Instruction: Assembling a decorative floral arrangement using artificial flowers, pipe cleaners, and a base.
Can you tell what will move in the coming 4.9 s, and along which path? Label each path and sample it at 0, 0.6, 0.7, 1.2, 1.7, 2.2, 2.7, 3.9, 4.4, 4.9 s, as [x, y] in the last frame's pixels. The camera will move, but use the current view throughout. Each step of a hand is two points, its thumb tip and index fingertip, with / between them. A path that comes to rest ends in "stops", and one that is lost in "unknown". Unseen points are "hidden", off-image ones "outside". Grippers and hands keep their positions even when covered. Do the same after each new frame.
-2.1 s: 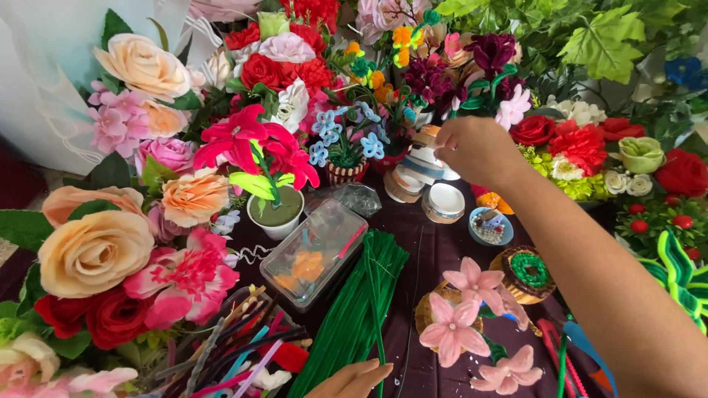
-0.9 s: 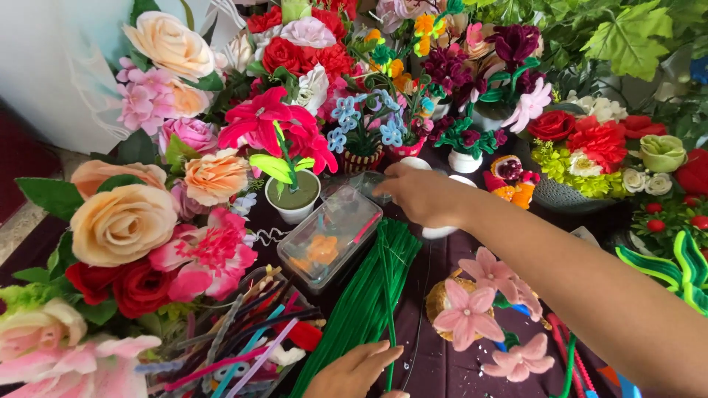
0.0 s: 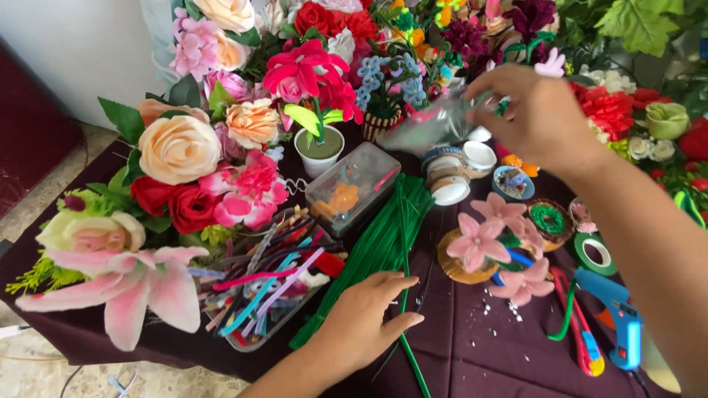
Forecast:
clear plastic bag of green moss: [431, 127] [424, 169] [428, 169] [405, 184] [404, 186] [391, 176] [413, 202] [397, 181] [377, 174] [384, 177]
left hand: [420, 317]/[417, 279] [429, 224]/[430, 172] [428, 199]/[408, 193] [423, 202]/[420, 182] [426, 206]/[423, 198] [393, 189]/[392, 176] [422, 205]/[425, 194] [413, 203]/[371, 144] [385, 197]/[347, 145] [383, 202]/[347, 150]
right hand: [469, 113]/[467, 100] [523, 192]/[511, 195] [533, 188]/[516, 194] [523, 171]/[504, 157] [482, 171]/[493, 160] [495, 176]/[457, 177] [454, 189]/[440, 173] [442, 197]/[425, 174] [424, 188]/[425, 179] [422, 175]/[425, 174]

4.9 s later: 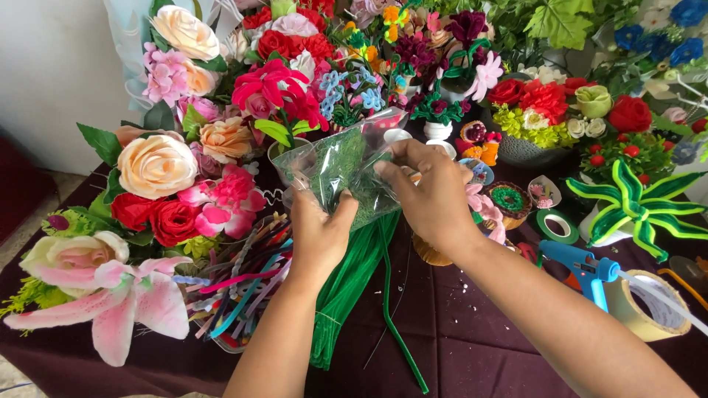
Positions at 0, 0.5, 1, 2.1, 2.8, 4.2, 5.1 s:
clear plastic bag of green moss: [345, 171] [306, 160] [323, 133] [341, 180] [332, 192] stops
clump of green moss: hidden [443, 136] [511, 167] [550, 205] [487, 318] [457, 313] [457, 316]
left hand: [348, 196]/[310, 153] [314, 179]/[229, 174] [312, 145]/[293, 114] [343, 187]/[304, 155] [486, 341]/[479, 299] [439, 309]/[445, 298] [443, 304]/[444, 297]
right hand: [378, 165]/[381, 163] [457, 119]/[449, 110] [531, 145]/[532, 151] [580, 201]/[579, 194] [495, 316]/[492, 302] [464, 315]/[468, 307] [457, 324]/[458, 313]

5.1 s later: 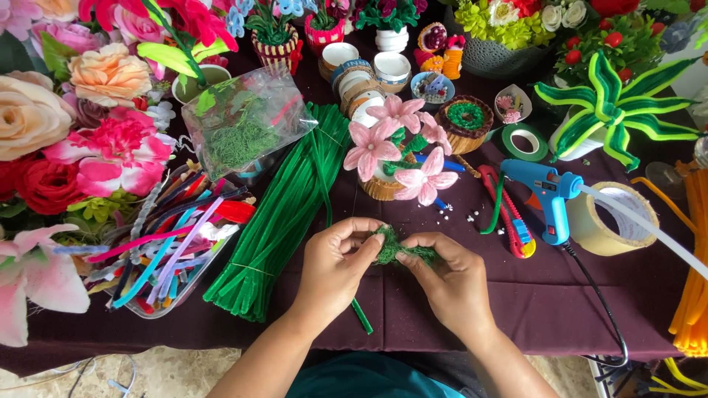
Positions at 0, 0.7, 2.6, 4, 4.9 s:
clump of green moss: [400, 249] [470, 194] hidden hidden hidden
left hand: [383, 238]/[385, 230] [366, 229]/[363, 208] [398, 154]/[386, 163] [412, 157]/[407, 142] [392, 159]/[394, 158]
right hand: [401, 256]/[403, 244] [451, 199]/[454, 187] [426, 178]/[426, 133] [397, 191]/[393, 169] [417, 186]/[407, 166]

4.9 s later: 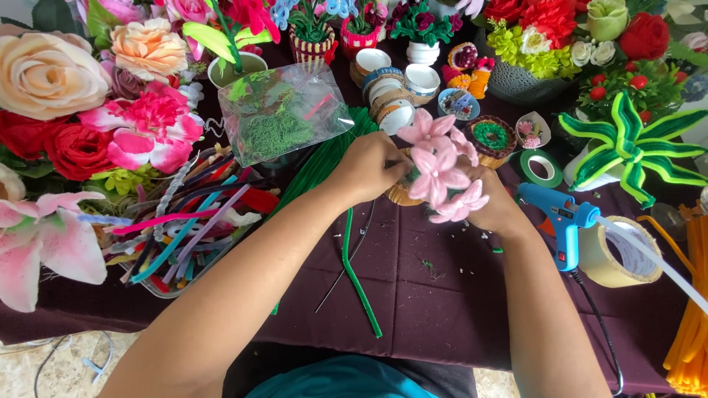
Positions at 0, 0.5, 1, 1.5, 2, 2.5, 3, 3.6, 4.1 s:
left hand: [412, 170]/[413, 168] [412, 169]/[404, 160] [400, 169]/[402, 152] [409, 180]/[400, 152] [413, 168]/[397, 144] [420, 174]/[402, 142] [420, 166]/[404, 145] [420, 173]/[410, 153] [422, 167]/[408, 143]
right hand: [435, 199]/[427, 178] [438, 194]/[433, 160] [445, 196]/[444, 175] [444, 181]/[447, 162] [427, 180]/[434, 165] [444, 178]/[441, 149] [433, 182]/[434, 157] [434, 181]/[433, 162] [436, 184]/[435, 165]

